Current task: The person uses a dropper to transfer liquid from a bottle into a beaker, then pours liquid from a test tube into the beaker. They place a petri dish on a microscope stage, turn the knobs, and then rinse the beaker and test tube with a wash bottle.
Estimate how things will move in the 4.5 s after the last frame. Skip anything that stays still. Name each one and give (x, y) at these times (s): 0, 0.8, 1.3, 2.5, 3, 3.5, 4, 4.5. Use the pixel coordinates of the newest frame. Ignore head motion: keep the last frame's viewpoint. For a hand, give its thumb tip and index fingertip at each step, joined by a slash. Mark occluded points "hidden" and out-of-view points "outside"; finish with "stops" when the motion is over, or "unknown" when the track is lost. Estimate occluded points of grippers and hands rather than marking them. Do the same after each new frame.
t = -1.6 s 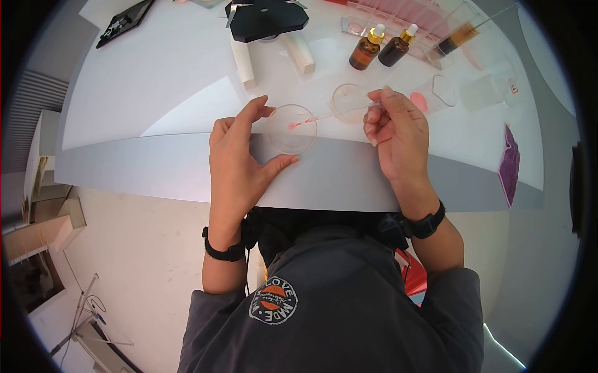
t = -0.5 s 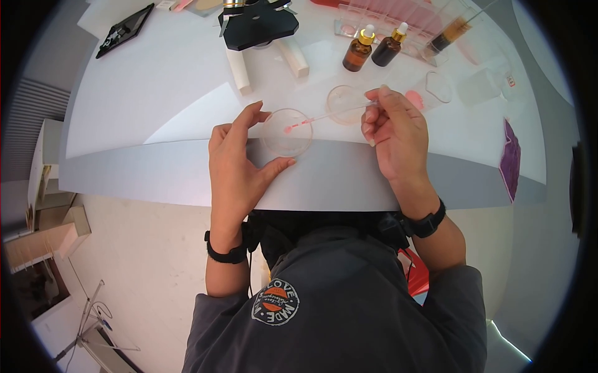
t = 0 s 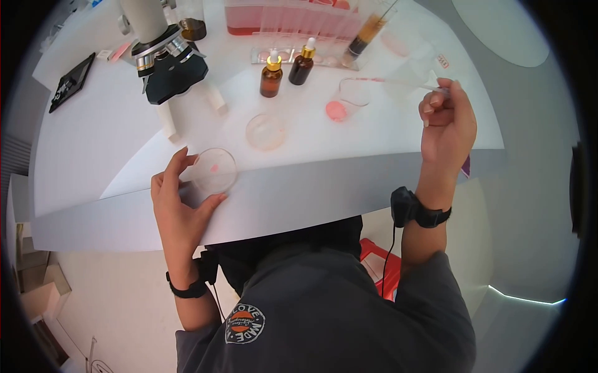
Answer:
clear petri dish with pink drop: (214, 171) (213, 171) (213, 170) (175, 117) (172, 94) (167, 78) stops
clear plastic dropper: (406, 84) (374, 84) stops
left hand: (220, 199)/(185, 149) (221, 197)/(185, 150) (217, 196)/(181, 151) (191, 150)/(135, 105) (182, 123)/(136, 86) (179, 101)/(137, 64) (178, 94)/(142, 62) (178, 94)/(140, 63)
right hand: (458, 85)/(441, 81) (362, 122)/(366, 96) (242, 184)/(217, 144) (201, 143)/(190, 90) (189, 121)/(187, 73) (182, 99)/(185, 54) (183, 94)/(183, 51) (183, 93)/(186, 52)

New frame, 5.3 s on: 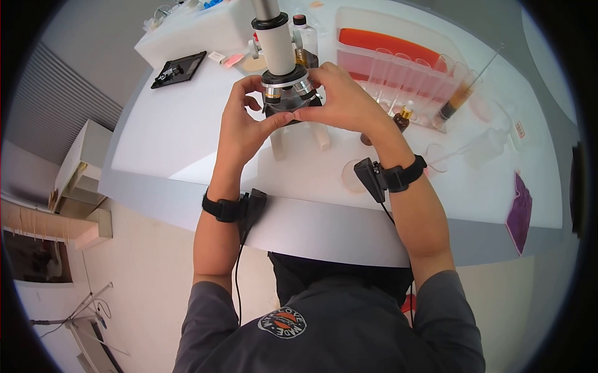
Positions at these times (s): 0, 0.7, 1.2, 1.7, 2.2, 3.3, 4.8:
left hand: (296, 120)/(261, 81) (293, 121)/(260, 82) (255, 99)/(230, 59) (251, 34)/(253, 36) (254, 43)/(252, 49) (258, 46)/(254, 49) (255, 55)/(247, 47)
right hand: (297, 118)/(302, 83) (297, 117)/(302, 84) (333, 98)/(325, 58) (302, 25)/(301, 28) (298, 31)/(293, 37) (293, 33)/(289, 35) (293, 38)/(291, 31)

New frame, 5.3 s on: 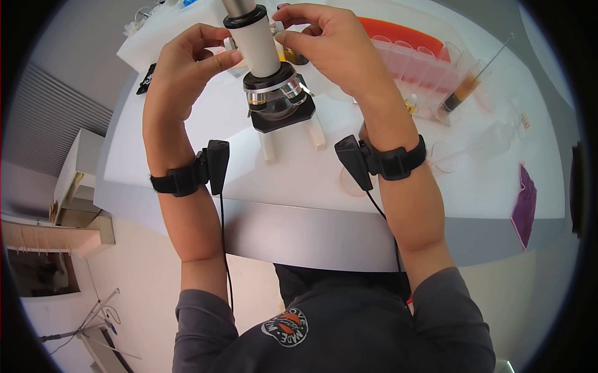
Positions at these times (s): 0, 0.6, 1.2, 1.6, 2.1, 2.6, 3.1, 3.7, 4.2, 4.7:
left hand: (242, 55)/(230, 38) (243, 54)/(230, 39) (236, 49)/(231, 36) (234, 52)/(226, 45) (233, 57)/(222, 47) (236, 56)/(227, 39) (233, 50)/(220, 39) (234, 37)/(240, 45) (233, 36)/(239, 50) (234, 36)/(240, 51)
right hand: (282, 32)/(279, 23) (284, 35)/(280, 20) (277, 29)/(277, 24) (278, 33)/(275, 23) (281, 39)/(276, 21) (282, 38)/(276, 23) (280, 30)/(276, 25) (281, 22)/(275, 31) (282, 18)/(282, 37) (283, 15)/(285, 36)

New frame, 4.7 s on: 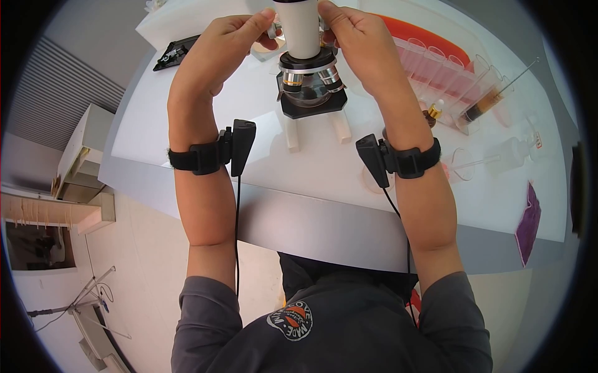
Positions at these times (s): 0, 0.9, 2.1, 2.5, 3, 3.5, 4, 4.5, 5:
left hand: (271, 15)/(273, 33) (267, 29)/(261, 21) (278, 34)/(266, 26) (280, 35)/(267, 25) (278, 35)/(266, 26) (276, 34)/(266, 25) (274, 33)/(266, 23) (271, 28)/(261, 21) (274, 17)/(275, 26)
right hand: (326, 3)/(322, 24) (320, 13)/(313, 16) (321, 24)/(319, 10) (321, 24)/(316, 10) (322, 27)/(318, 8) (321, 26)/(319, 10) (321, 17)/(320, 8) (321, 13)/(316, 14) (323, 10)/(314, 19)

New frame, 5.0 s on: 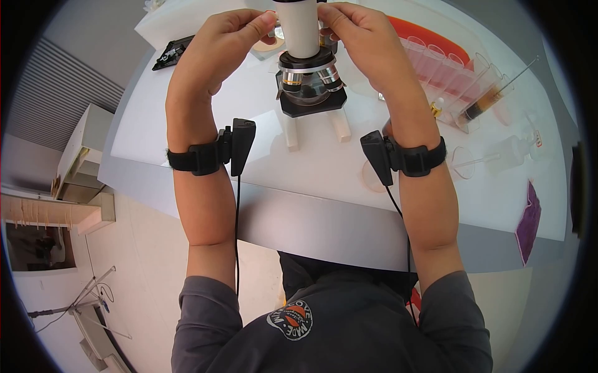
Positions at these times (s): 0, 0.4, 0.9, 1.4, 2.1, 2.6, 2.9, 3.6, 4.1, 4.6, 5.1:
left hand: (272, 16)/(274, 25) (271, 14)/(270, 29) (260, 14)/(267, 35) (270, 17)/(257, 43) (305, 84)/(290, 64) (301, 83)/(289, 67) (292, 78)/(288, 64) (325, 91)/(295, 61) (296, 89)/(290, 59) (291, 90)/(281, 64) (268, 19)/(265, 26)

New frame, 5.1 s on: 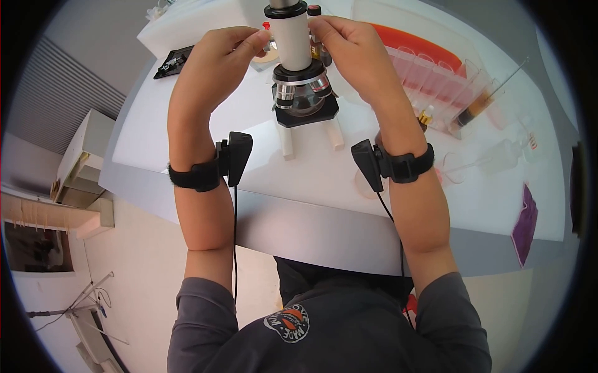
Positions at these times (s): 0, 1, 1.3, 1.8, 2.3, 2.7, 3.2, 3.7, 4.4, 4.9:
left hand: (264, 35)/(261, 40) (270, 35)/(263, 36) (271, 39)/(263, 35) (273, 42)/(261, 36) (272, 41)/(261, 36) (269, 39)/(262, 34) (272, 42)/(261, 34) stops
right hand: (310, 25)/(305, 26) (310, 25)/(305, 26) (311, 27)/(306, 22) (310, 29)/(307, 21) (312, 25)/(310, 21) (313, 28)/(310, 22) (311, 34)/(308, 18) (312, 36)/(309, 19) stops

